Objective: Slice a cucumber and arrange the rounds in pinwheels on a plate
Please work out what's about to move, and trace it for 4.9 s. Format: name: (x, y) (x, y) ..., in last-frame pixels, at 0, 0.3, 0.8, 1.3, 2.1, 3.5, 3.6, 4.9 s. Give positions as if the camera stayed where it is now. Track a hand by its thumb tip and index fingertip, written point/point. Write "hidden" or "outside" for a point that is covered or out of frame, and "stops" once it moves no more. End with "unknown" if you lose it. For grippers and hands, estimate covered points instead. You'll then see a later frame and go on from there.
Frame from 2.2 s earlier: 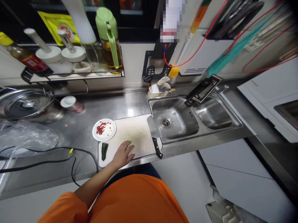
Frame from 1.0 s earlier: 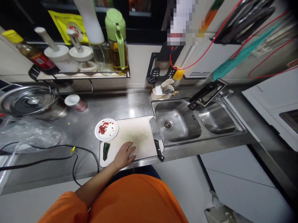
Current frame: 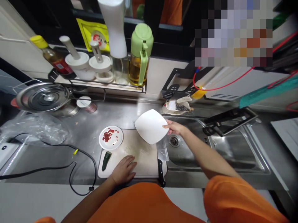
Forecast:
black-handled kitchen knife: (161, 160) (161, 160) (161, 160) (161, 160) (161, 160) (149, 155) (149, 155) (147, 161)
dark green cucumber piece: (106, 160) (106, 160) (106, 160) (106, 160) (106, 160) (136, 150) (136, 150) (135, 153)
left hand: (134, 173)/(137, 163) (134, 173)/(137, 163) (134, 172)/(137, 163) (134, 173)/(137, 163) (131, 169)/(132, 163) (137, 154)/(139, 148) stops

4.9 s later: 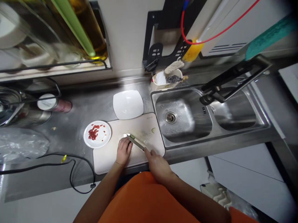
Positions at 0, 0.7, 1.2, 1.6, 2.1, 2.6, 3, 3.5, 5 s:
black-handled kitchen knife: (142, 148) (141, 147) (140, 145) (139, 144) (138, 142) (142, 143) (143, 148) (143, 147) (137, 142)
right hand: (152, 157)/(145, 149) (150, 155)/(145, 150) (148, 153)/(143, 147) (147, 151)/(142, 146) (144, 148)/(140, 143) (150, 151)/(144, 145) (152, 157)/(146, 149) (152, 157)/(146, 150) (144, 148)/(140, 144)

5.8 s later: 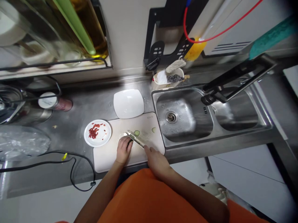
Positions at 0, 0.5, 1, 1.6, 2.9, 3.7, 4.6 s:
right hand: (152, 155)/(145, 147) (152, 156)/(145, 149) (150, 153)/(144, 147) (146, 149)/(141, 145) (151, 155)/(145, 148) (151, 154)/(145, 148) (145, 148)/(141, 146)

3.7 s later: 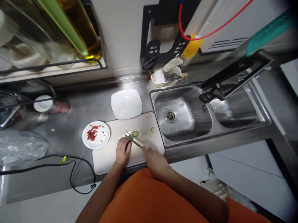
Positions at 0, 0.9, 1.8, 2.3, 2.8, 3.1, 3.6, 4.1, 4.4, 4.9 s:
black-handled kitchen knife: (141, 146) (137, 142) (141, 143) (139, 141) (144, 138) (142, 141) (148, 142) (151, 143) stops
left hand: (130, 143)/(130, 139) (130, 143)/(130, 139) (130, 143)/(131, 139) (131, 143)/(131, 139) (130, 143)/(131, 139) (130, 143)/(131, 139) (127, 144)/(127, 140) (139, 136)/(136, 136) (141, 138)/(138, 136) (138, 129)/(137, 130)
right hand: (150, 155)/(144, 148) (144, 148)/(140, 146) (150, 152)/(144, 148) (147, 152)/(141, 147) (150, 148)/(145, 143) (152, 150)/(145, 143) (151, 148)/(144, 139) (153, 147)/(145, 139) (154, 146)/(146, 137) (156, 148)/(148, 139)

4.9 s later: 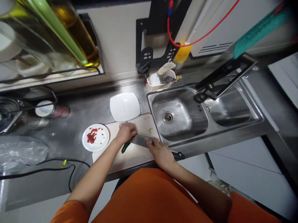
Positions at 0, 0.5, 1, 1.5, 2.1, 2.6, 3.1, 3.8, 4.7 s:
black-handled kitchen knife: (150, 144) (152, 146) (156, 146) (144, 145) (140, 148) (139, 147) (138, 146) (136, 144) (134, 139)
left hand: (137, 130)/(135, 132) (129, 129)/(130, 130) (136, 131)/(133, 129) (129, 142)/(128, 139) stops
right hand: (154, 147)/(146, 140) (157, 150)/(150, 145) (163, 151)/(154, 143) (151, 152)/(145, 147) (148, 160)/(142, 149) (147, 161)/(142, 149) (146, 157)/(141, 149) (143, 152)/(138, 147) (143, 148)/(137, 145)

